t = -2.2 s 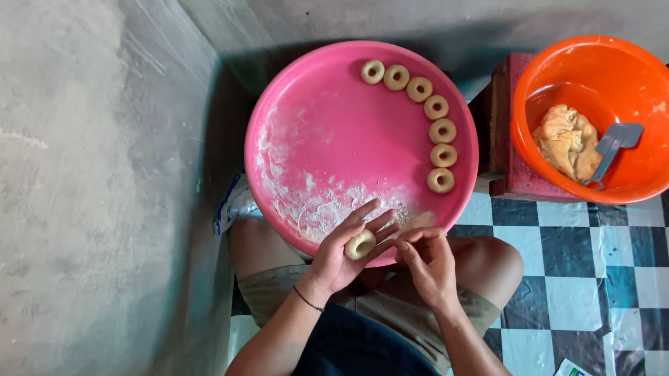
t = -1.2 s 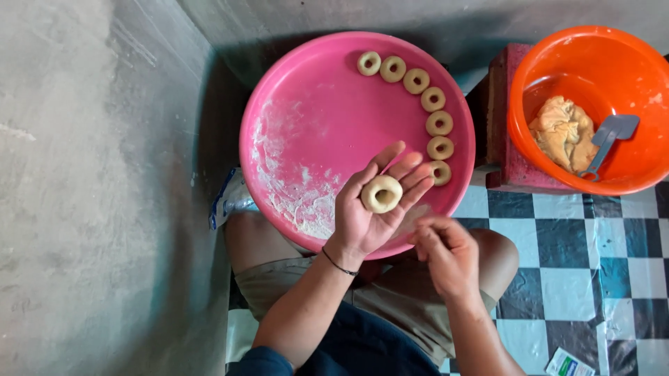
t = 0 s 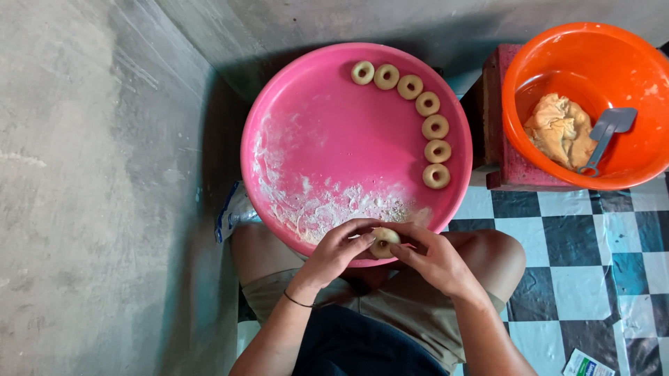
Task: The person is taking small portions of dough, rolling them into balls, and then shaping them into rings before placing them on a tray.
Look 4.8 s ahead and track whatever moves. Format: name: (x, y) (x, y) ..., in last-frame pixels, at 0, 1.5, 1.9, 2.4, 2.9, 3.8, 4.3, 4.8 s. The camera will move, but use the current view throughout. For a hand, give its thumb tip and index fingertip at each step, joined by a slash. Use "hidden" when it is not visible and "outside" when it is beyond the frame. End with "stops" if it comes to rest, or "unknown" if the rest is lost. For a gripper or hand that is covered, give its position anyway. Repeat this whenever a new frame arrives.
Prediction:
raw dough ring: (384, 242) (375, 231) (375, 242) (377, 239) (361, 230) (379, 234) (360, 220) (352, 219)
left hand: (372, 235)/(381, 220) (372, 221)/(394, 210) (373, 219)/(394, 213) (370, 215)/(387, 197) (345, 203)/(368, 189) (374, 209)/(395, 191) (355, 196)/(368, 170) (343, 198)/(363, 192)
right hand: (391, 249)/(387, 226) (379, 264)/(377, 238) (379, 266)/(377, 251) (389, 239)/(392, 202) (363, 252)/(361, 233) (375, 234)/(378, 197) (373, 233)/(371, 216) (358, 237)/(358, 215)

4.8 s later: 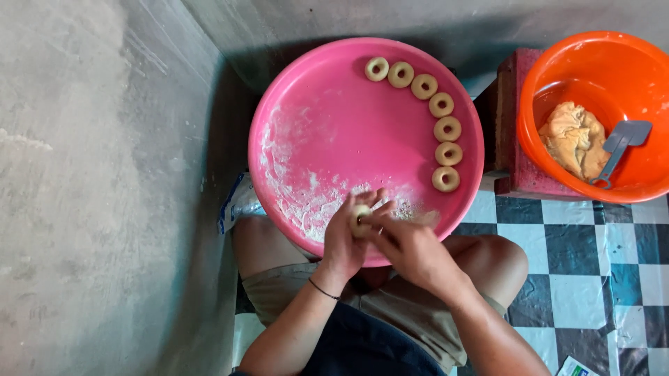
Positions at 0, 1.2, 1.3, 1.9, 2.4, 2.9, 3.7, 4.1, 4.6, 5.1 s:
raw dough ring: (361, 219) (356, 71) (357, 71) (351, 63) stops
left hand: (352, 196)/(372, 191) (288, 221)/(300, 213) (293, 220)/(303, 210) (365, 188)/(390, 177) (377, 202)/(400, 196) (418, 218)/(454, 209) (372, 175)/(422, 166) (400, 191)/(444, 188) (509, 244)/(523, 224) (587, 190)/(577, 186)
right hand: (367, 238)/(367, 215) (357, 68)/(353, 64) (362, 65)/(356, 52) (375, 219)/(363, 199) (393, 233)/(398, 198) (415, 243)/(427, 201) (395, 264)/(400, 220) (427, 246)/(425, 213) (536, 137)/(555, 95) (537, 134)/(542, 109)

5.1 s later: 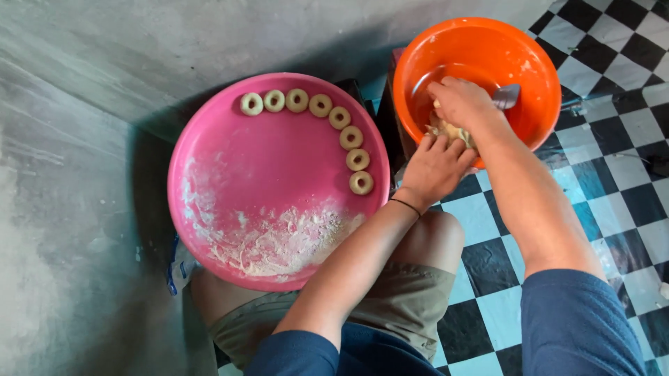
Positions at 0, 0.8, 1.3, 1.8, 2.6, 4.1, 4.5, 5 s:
palm-sized dough portion: hidden (476, 109) (503, 80) (451, 180) (312, 239) hidden hidden hidden
left hand: (468, 159)/(462, 157) (479, 169)/(465, 161) (478, 171)/(469, 158) (435, 137)/(447, 134) (296, 207)/(318, 201) (208, 272)/(240, 213) (211, 242)/(239, 204) (272, 216)/(283, 217)
right hand: (439, 114)/(435, 92) (473, 113)/(469, 110) (506, 85)/(506, 79) (460, 156)/(455, 152) (296, 225)/(291, 186) (192, 298)/(189, 248) (210, 272)/(204, 224) (264, 200)/(266, 178)

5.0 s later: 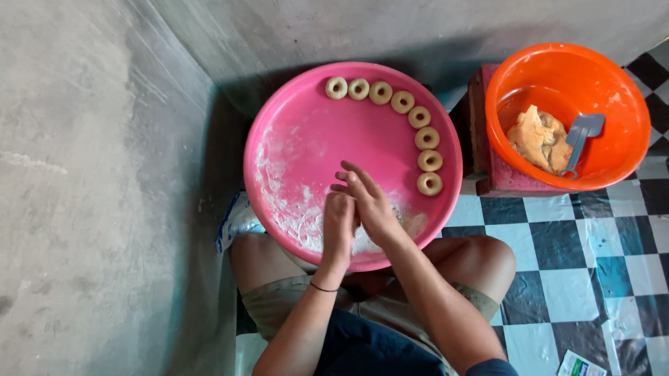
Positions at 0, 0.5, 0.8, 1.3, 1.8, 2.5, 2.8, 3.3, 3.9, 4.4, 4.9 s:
palm-sized dough portion: hidden hidden hidden (370, 223) (367, 222) (362, 221) (358, 221) (352, 221) (343, 222) hidden hidden
left hand: (347, 195)/(353, 200) (309, 202)/(349, 172) (308, 195)/(341, 166) (356, 200)/(368, 201) (314, 217)/(343, 173) (337, 192)/(353, 206) (343, 202)/(366, 187) (309, 199)/(342, 171) (331, 200)/(343, 194) (306, 201)/(335, 171) (338, 210)/(353, 208)
right hand: (348, 177)/(347, 158) (314, 232)/(313, 187) (322, 254)/(328, 203) (388, 188)/(385, 158) (324, 235)/(329, 183) (378, 193)/(380, 160) (340, 213)/(342, 173) (322, 258)/(328, 211) (340, 207)/(339, 168) (320, 253)/(323, 206) (360, 187)/(367, 154)

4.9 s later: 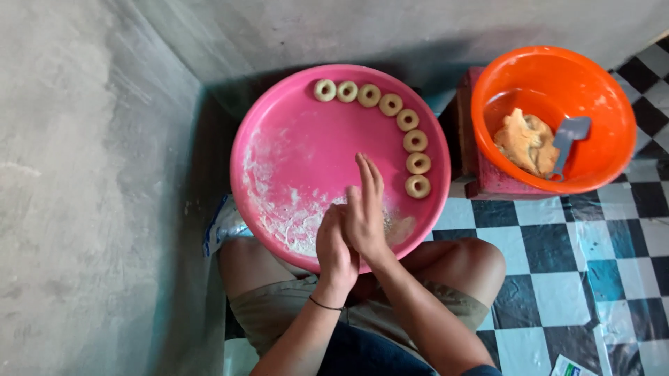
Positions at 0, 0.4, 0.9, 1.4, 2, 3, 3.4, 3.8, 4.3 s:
palm-sized dough portion: hidden hidden hidden (334, 188) (366, 217) (335, 207) (339, 184) (356, 192) (406, 202)
left hand: (329, 210)/(345, 208) (304, 214)/(345, 184) (348, 208)/(369, 203) (314, 164)/(337, 135) (373, 206)/(367, 170) (339, 195)/(340, 176) (329, 178)/(332, 149) (358, 181)/(360, 155) (396, 203)/(400, 193)
right hand: (350, 188)/(358, 155) (295, 260)/(297, 211) (355, 193)/(362, 153) (343, 207)/(336, 171) (396, 190)/(395, 137) (356, 162)/(379, 124) (340, 199)/(340, 176) (356, 208)/(360, 178) (425, 215)/(422, 193)

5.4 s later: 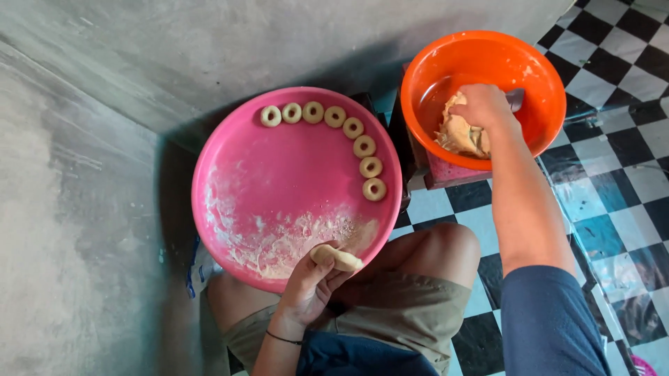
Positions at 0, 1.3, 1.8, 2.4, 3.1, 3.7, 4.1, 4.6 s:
palm-sized dough portion: (337, 258) (311, 218) (299, 226) (312, 229) (318, 219) (322, 219) (294, 217) hidden
small dough scrap: hidden (366, 176) (316, 223) hidden hidden hidden hidden hidden
left hand: (327, 259)/(336, 243) (294, 223)/(309, 203) (311, 226)/(309, 210) (321, 234)/(311, 218) (306, 238)/(305, 209) (318, 229)/(322, 212) (297, 211)/(304, 199) (250, 265)/(270, 206)
right hand: (456, 109)/(462, 96) (383, 182)/(370, 161) (318, 222)/(309, 214) (331, 239)/(327, 217) (335, 220)/(328, 200) (328, 234)/(317, 210) (312, 246)/(300, 222) (243, 302)/(240, 231)

